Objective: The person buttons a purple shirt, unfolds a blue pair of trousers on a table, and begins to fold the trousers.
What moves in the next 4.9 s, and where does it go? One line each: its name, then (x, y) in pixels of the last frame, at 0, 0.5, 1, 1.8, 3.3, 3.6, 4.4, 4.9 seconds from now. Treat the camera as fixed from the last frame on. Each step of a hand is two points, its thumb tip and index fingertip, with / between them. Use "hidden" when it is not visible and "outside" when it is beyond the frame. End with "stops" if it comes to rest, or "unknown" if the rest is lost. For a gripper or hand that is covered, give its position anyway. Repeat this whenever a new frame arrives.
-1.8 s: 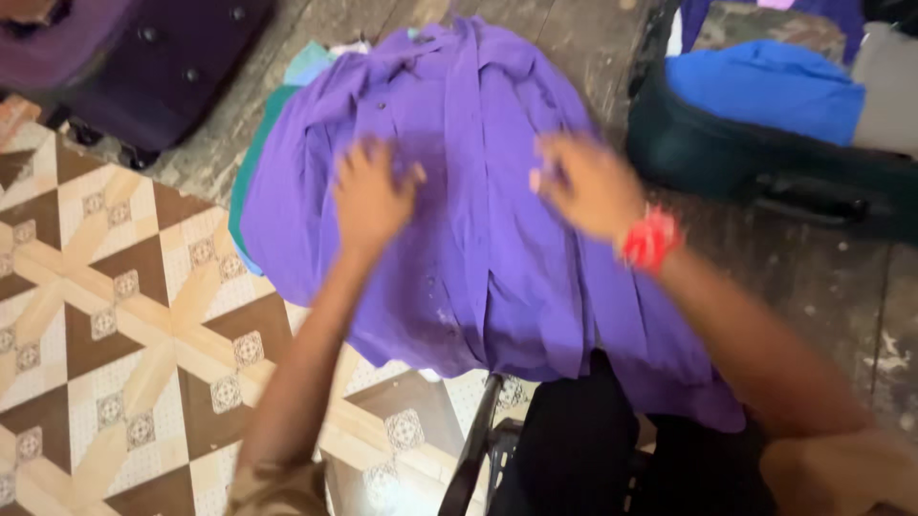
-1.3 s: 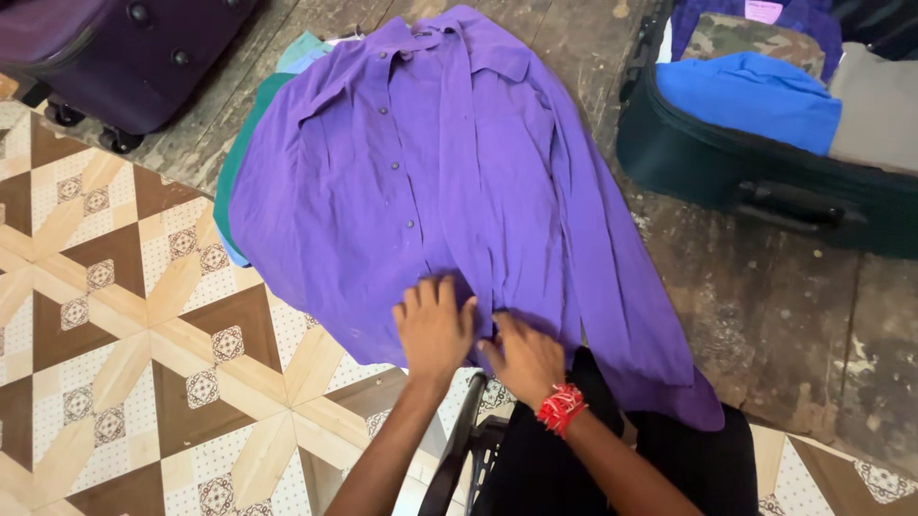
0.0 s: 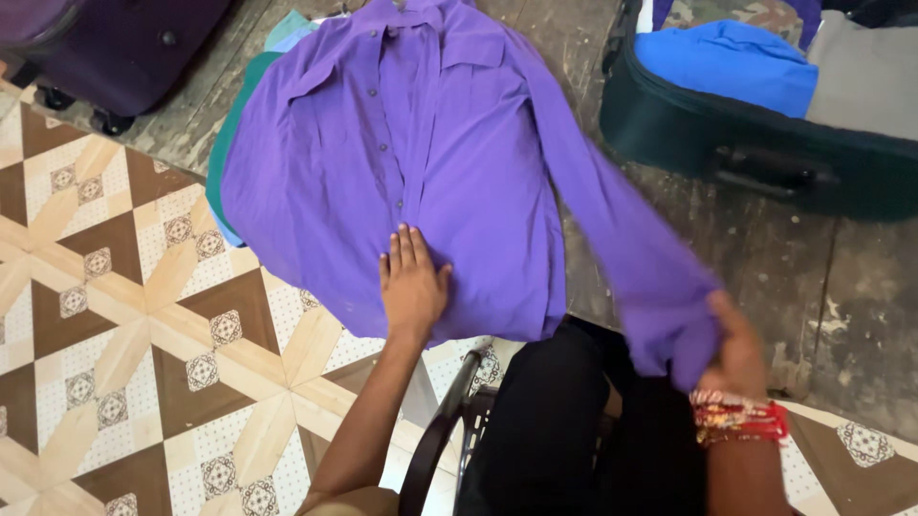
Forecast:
purple button-up shirt: (402, 172) (401, 170) (400, 168) (415, 177) (409, 168) (428, 167) (404, 164) (402, 160)
left hand: (448, 265)/(408, 227) (385, 283)/(375, 275) (295, 259)/(262, 254) (276, 251)/(266, 247) (212, 128)/(205, 119) (481, 282)/(465, 254) (476, 266)/(458, 213) (482, 271)/(455, 211)
right hand: (673, 305)/(669, 303) (480, 366)/(472, 321) (500, 369)/(490, 347) (537, 327)/(529, 319) (533, 329)/(526, 323) (543, 307)/(555, 278) (455, 318)/(463, 268) (471, 343)/(470, 301)

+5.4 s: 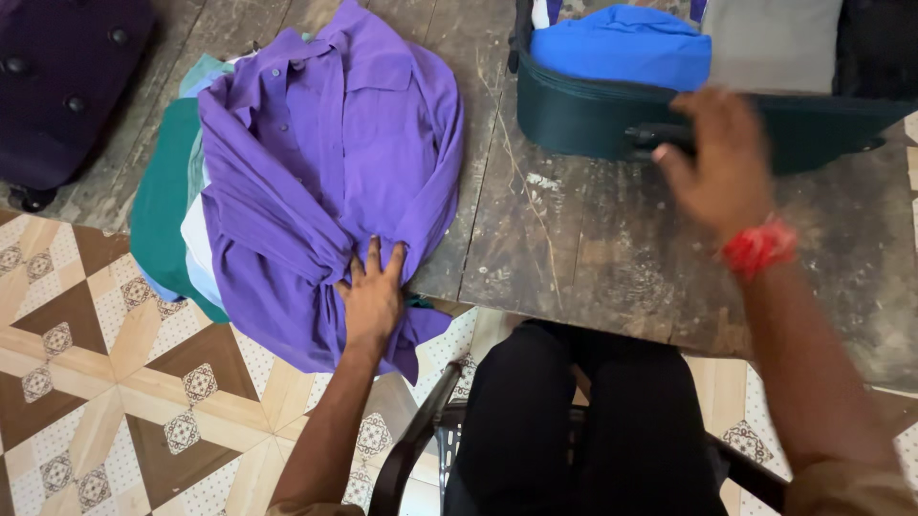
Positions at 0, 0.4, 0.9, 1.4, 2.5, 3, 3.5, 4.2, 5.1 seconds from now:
blue trousers: (621, 49) (621, 49) (605, 66) (609, 57) (650, 298) (645, 316) (630, 313) (613, 301) (645, 279)
left hand: (390, 281)/(398, 244) (481, 253)/(442, 190) (633, 137)/(625, 105) (634, 140)/(620, 116) (526, 292)/(583, 302) (551, 318)/(552, 300) (555, 318)/(543, 286) (533, 298)/(512, 267) (491, 314)/(470, 304)
right hand: (658, 154)/(679, 109) (684, 99)/(715, 100) (658, 74)/(686, 90) (656, 78)/(658, 77) (614, 373)/(611, 339) (609, 399)/(601, 354) (617, 340)/(612, 292) (630, 337)/(646, 283) (646, 319)/(677, 281)

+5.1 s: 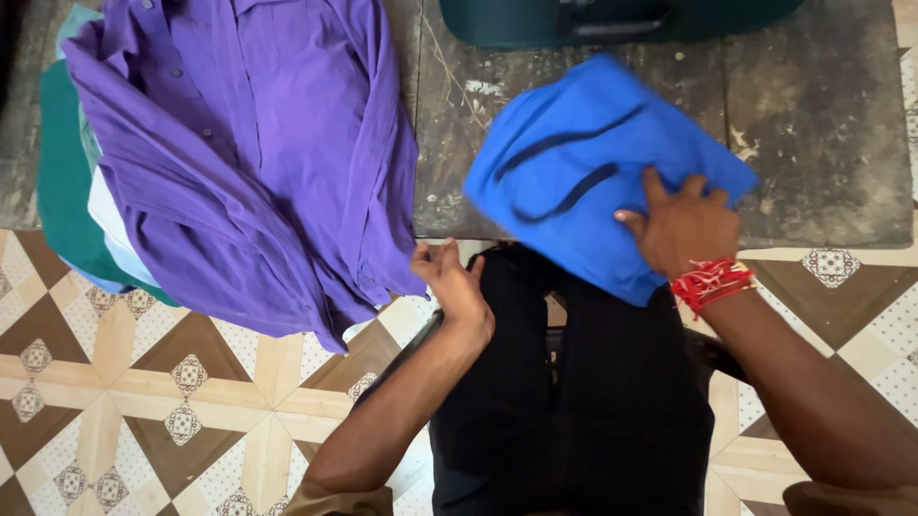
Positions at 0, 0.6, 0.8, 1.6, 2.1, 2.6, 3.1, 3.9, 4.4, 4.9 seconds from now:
blue trousers: (610, 175) (638, 152) (636, 149) (601, 165) (685, 158) (679, 163) (650, 169) (640, 164) (638, 166) (657, 178)
left hand: (454, 246)/(432, 242) (534, 240)/(537, 248) (534, 242)/(536, 247) (522, 238)/(520, 232) (524, 238)/(520, 232) (518, 232)/(517, 227) (456, 215)/(456, 206) (526, 274)/(524, 204) (525, 266)/(525, 204) (529, 279)/(532, 224)
right hand: (616, 218)/(644, 171) (586, 257)/(620, 191) (579, 254)/(609, 187) (572, 225)/(558, 189) (884, 112)/(852, 136) (823, 158)/(884, 138) (901, 153)/outside (777, 168)/(830, 131) (788, 177)/(828, 176) (844, 132)/(834, 117)

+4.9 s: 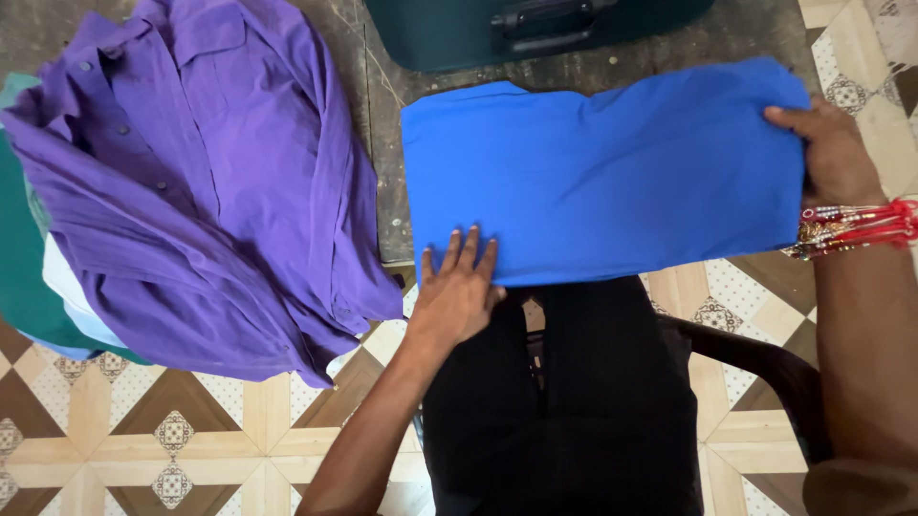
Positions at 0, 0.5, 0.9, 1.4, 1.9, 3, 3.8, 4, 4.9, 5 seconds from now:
blue trousers: (600, 179) (555, 164) (463, 195) (442, 190) (459, 198) (476, 208) (482, 222) (484, 221) (464, 210) (457, 188)
left hand: (498, 292)/(493, 237) (433, 196)/(411, 164) (171, 179)/(187, 165) (149, 258)/(131, 253) (153, 281)/(131, 270) (174, 296)/(177, 299) (175, 338)/(176, 341) (197, 331)/(170, 335) (4, 156)/(20, 177) outside
right hand: (765, 114)/(755, 101) (416, 157)/(376, 134) (604, 220)/(600, 171) (755, 160)/(778, 124) (797, 186)/(826, 162) (705, 269)/(706, 214) (786, 256)/(752, 230) (776, 267)/(760, 247) (743, 201)/(753, 163) (732, 200)/(741, 158)

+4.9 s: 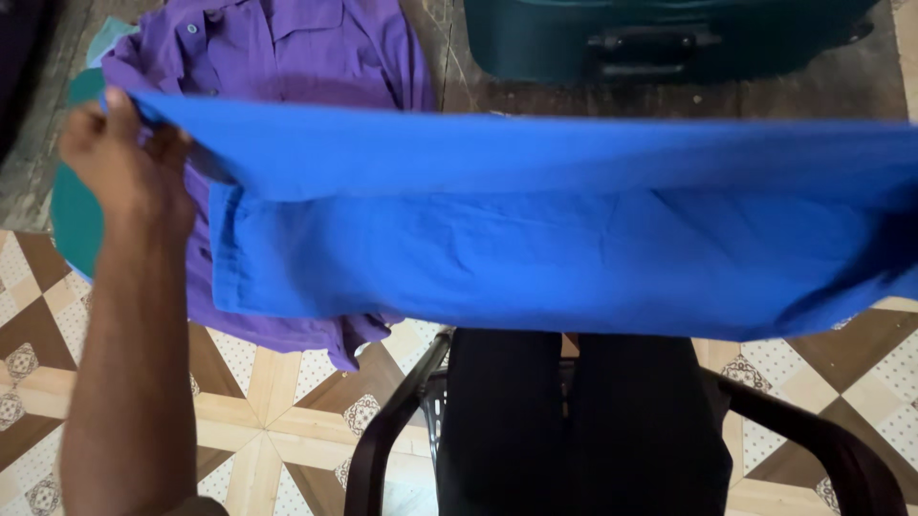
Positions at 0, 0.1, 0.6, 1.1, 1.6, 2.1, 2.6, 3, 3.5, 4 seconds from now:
blue trousers: (531, 222) (528, 199) (529, 169) (527, 156) (527, 156) (521, 158) (506, 152) (503, 157) (540, 305) outside
left hand: (116, 89)/(125, 111) (111, 26)/(118, 51) (274, 14)/(262, 1) (435, 338)/(421, 321) (396, 309)/(382, 311) (407, 316)/(405, 312) (415, 312)/(408, 292) (400, 309)/(398, 293) (297, 379)/(311, 326) outside
right hand: (816, 268)/(833, 231) (805, 265)/(823, 224) (768, 264)/(782, 203) (701, 321)/(701, 237) (710, 317)/(712, 248) (723, 235)/(739, 194) (523, 14)/outside (560, 7)/outside (699, 297)/(723, 271) (822, 127)/(848, 79)

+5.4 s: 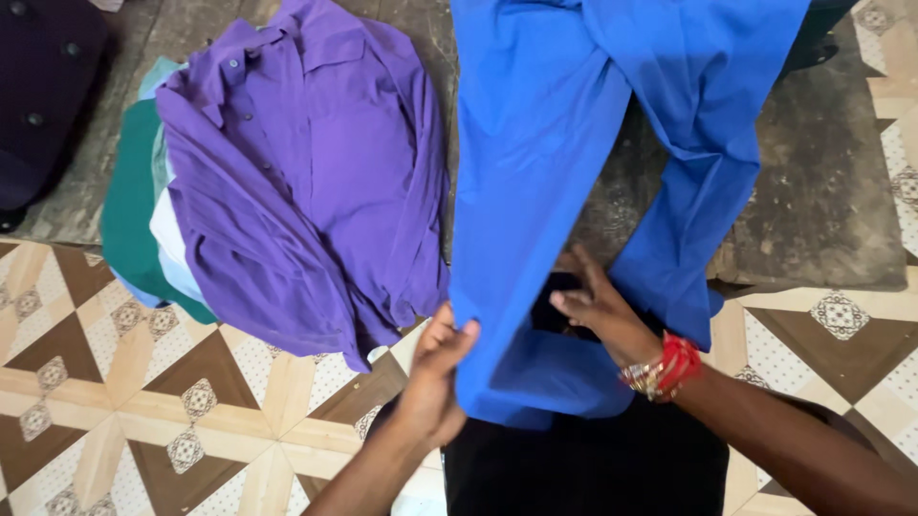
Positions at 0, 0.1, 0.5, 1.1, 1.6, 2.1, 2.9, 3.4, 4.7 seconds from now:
blue trousers: (581, 129) (584, 127) (576, 129) (562, 162) (564, 160) (574, 151) (586, 186) (587, 172) (579, 180)
left hand: (473, 324)/(485, 301) (451, 331)/(463, 302) (421, 351)/(438, 310) (371, 370)/(362, 357) (604, 324)/(587, 304) (642, 294)/(638, 303) (588, 438)/(569, 454) (584, 429)/(567, 415) (534, 329)/(530, 256)
right hand: (557, 301)/(568, 254) (542, 309)/(539, 270) (502, 338)/(486, 320) (511, 444)/(508, 426) (683, 306)/(716, 285) (721, 292)/(720, 284) (778, 438)/(786, 413) (704, 274)/(741, 227) (637, 313)/(641, 247)

